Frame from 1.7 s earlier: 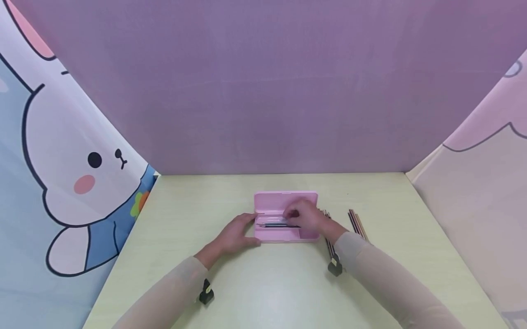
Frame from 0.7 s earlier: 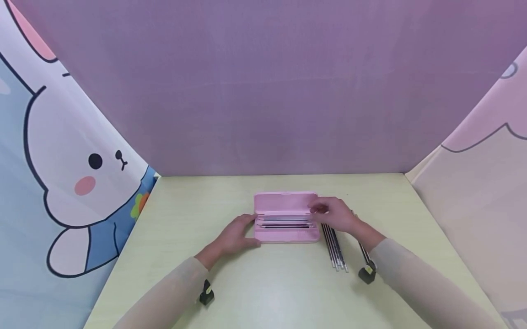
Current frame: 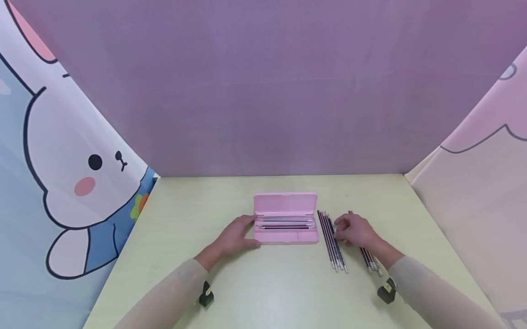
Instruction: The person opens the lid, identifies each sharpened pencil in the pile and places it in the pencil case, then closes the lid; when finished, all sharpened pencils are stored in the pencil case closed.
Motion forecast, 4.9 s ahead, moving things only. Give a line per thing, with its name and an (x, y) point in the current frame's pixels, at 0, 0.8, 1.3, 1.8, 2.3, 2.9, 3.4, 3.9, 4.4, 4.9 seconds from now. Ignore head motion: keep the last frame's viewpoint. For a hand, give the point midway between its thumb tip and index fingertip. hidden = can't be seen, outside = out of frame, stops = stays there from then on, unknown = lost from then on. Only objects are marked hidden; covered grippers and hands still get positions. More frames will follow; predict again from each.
dark striped pencil: (338, 243) (338, 242) (340, 241) (342, 239) (338, 218) (311, 210) (292, 207) (286, 215) (283, 221) (286, 223)
right hand: (333, 231) (334, 232) (334, 233) (337, 229) (334, 212) (306, 204) (288, 206) (284, 215) (283, 219) (295, 215)

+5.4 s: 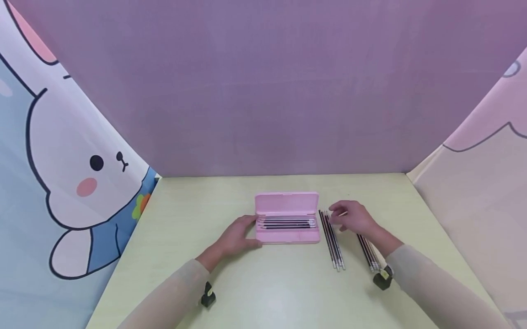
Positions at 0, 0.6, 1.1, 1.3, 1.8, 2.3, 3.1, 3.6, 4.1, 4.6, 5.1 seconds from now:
dark striped pencil: (336, 241) (336, 241) (338, 240) (339, 240) (341, 238) (341, 233) (324, 210) (297, 215) (285, 221) stops
right hand: (329, 214) (333, 228) (333, 230) (334, 230) (336, 229) (336, 224) (319, 208) (292, 215) (280, 221) (283, 225) (289, 222)

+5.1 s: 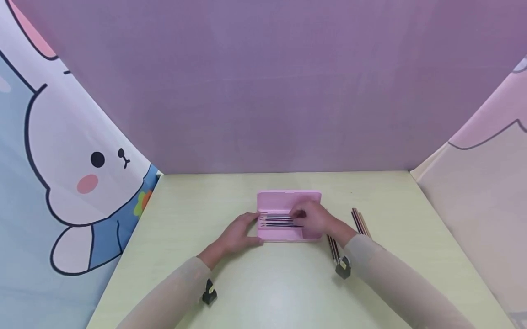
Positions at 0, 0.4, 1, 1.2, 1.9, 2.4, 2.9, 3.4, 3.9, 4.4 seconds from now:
dark striped pencil: (334, 238) (334, 238) (334, 238) (334, 238) (335, 237) (336, 237) (340, 238) (342, 233) (337, 215) (315, 206)
right hand: (290, 220) (297, 218) (330, 213) (332, 218) (332, 225) (331, 224) (333, 226) (335, 220) (331, 205) (309, 201)

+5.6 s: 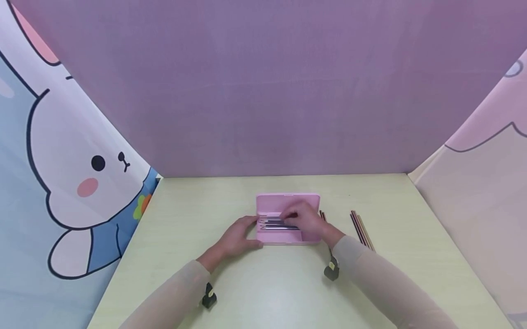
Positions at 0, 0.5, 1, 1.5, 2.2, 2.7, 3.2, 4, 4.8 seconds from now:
right hand: (280, 221) (284, 219) (309, 210) (325, 203) (321, 205) (319, 210) (319, 213) (316, 225) (316, 226)

